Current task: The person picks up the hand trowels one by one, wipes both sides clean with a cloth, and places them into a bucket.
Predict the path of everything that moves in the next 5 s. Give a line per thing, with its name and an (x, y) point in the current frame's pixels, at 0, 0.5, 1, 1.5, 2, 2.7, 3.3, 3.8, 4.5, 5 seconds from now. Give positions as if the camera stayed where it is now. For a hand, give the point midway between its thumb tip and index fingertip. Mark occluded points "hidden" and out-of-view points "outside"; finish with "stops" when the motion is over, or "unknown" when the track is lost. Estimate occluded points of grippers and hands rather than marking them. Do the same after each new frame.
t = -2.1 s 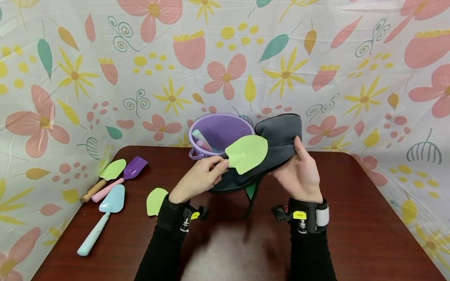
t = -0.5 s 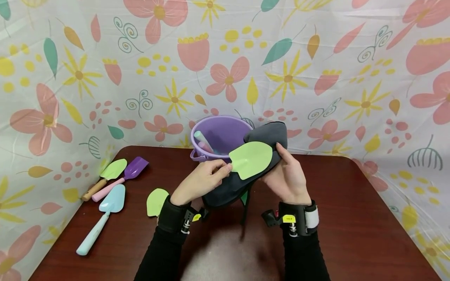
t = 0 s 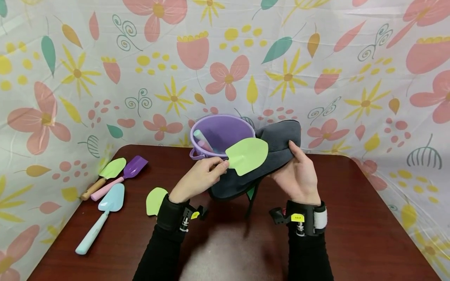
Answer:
green trowel with wooden handle: (236, 161) (235, 159) (233, 154) (232, 153) (231, 154) (231, 147) (225, 134) (230, 145) hidden hidden
dark grey cloth: (262, 168) (261, 169) (250, 171) (240, 176) (247, 173) (270, 166) (289, 169) (283, 179) (279, 188) (279, 191)
left hand: (231, 171) (230, 170) (231, 165) (232, 165) (231, 165) (231, 158) (221, 143) (230, 144) (231, 149) (237, 151)
right hand: (292, 137) (291, 139) (279, 142) (267, 144) (274, 145) (295, 139) (301, 137) (290, 151) (287, 165) (282, 170)

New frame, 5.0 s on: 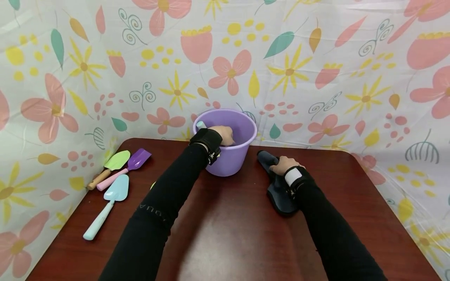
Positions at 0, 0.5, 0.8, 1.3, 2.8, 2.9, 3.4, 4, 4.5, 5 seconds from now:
green trowel with wooden handle: (153, 186) (153, 186) (153, 186) (153, 186) (163, 199) (163, 199) (166, 197) (180, 187) (200, 182) (220, 173)
dark grey cloth: (279, 184) (282, 184) (282, 184) (282, 184) (278, 184) (277, 184) (278, 185) (281, 181) (286, 175) (284, 169)
left hand: (239, 145) (247, 138) (242, 139) (214, 148) (172, 213) (170, 214) (168, 213) (179, 204) (196, 197) (215, 185)
right hand: (283, 164) (285, 160) (292, 159) (294, 162) (284, 168) (286, 167) (288, 166) (294, 156) (301, 149) (304, 133)

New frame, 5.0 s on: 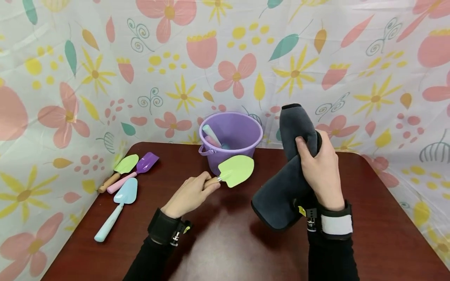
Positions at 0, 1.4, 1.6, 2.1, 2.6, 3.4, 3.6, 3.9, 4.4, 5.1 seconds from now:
green trowel with wooden handle: (226, 176) (233, 158) (233, 158) (233, 157) (236, 158) (238, 157) (238, 157) (237, 155) (237, 160) (245, 163)
dark grey cloth: (290, 172) (256, 190) (254, 189) (251, 190) (257, 189) (272, 184) (273, 184) (271, 185) (255, 191) (260, 192)
left hand: (221, 187) (230, 165) (233, 164) (237, 164) (235, 165) (235, 166) (235, 166) (234, 165) (239, 167) (243, 171)
right hand: (310, 135) (254, 153) (248, 156) (247, 157) (256, 153) (279, 145) (280, 145) (271, 147) (251, 154) (263, 152)

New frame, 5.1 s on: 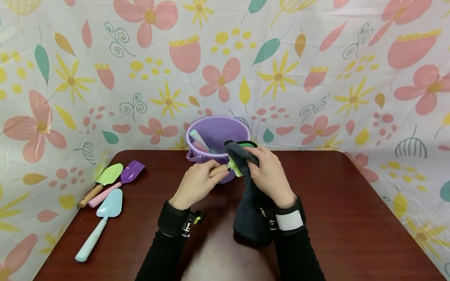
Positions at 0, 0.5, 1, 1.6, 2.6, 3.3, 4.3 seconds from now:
green trowel with wooden handle: (233, 166) (233, 164) (231, 163) (229, 160) (226, 158) (235, 161) (240, 158)
dark grey cloth: (250, 194) (259, 190) (266, 187) (260, 188) (247, 195) (273, 185) hidden
right hand: (251, 154) (266, 149) (275, 148) (264, 151) (248, 156) (287, 146) unknown

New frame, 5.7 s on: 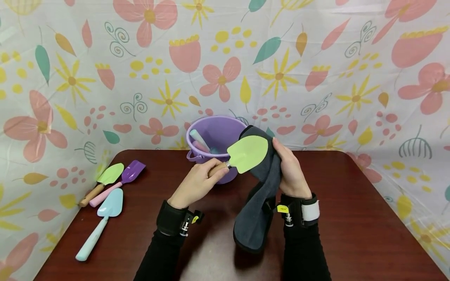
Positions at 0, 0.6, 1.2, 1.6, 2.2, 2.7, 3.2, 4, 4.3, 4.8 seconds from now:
green trowel with wooden handle: (236, 161) (235, 160) (230, 158) (227, 153) (223, 149) (224, 152) (227, 151) (230, 154) (230, 156) (233, 158)
dark grey cloth: (262, 191) (266, 188) (270, 186) (265, 188) (246, 196) (249, 194) (264, 184) (255, 189) (245, 192) (251, 190)
left hand: (234, 172) (233, 172) (229, 169) (228, 164) (227, 161) (228, 162) (227, 163) (229, 164) (232, 166) (232, 168)
right hand: (276, 140) (282, 140) (291, 139) (270, 147) (238, 158) (244, 157) (269, 150) (257, 148) (244, 152) (253, 149)

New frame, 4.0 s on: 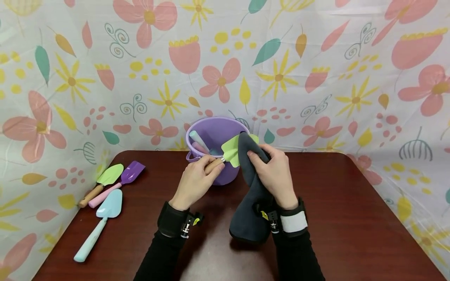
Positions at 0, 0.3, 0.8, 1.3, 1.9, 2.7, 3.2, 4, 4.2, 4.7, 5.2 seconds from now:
green trowel with wooden handle: (229, 155) (229, 157) (232, 159) (233, 158) (231, 157) (236, 158) (239, 164) (221, 142) (217, 140) (215, 142) (217, 148)
dark grey cloth: (255, 190) (244, 193) (250, 191) (260, 186) (272, 182) (263, 188) (270, 184) (286, 174) (290, 175) (296, 182) (291, 192)
left hand: (228, 166) (231, 167) (231, 169) (231, 169) (229, 166) (233, 169) (235, 173) (217, 151) (213, 147) (211, 143) (215, 146)
right hand: (256, 149) (243, 153) (252, 150) (267, 146) (285, 144) (275, 148) (285, 140) (289, 126) (293, 127) (298, 145) (289, 154)

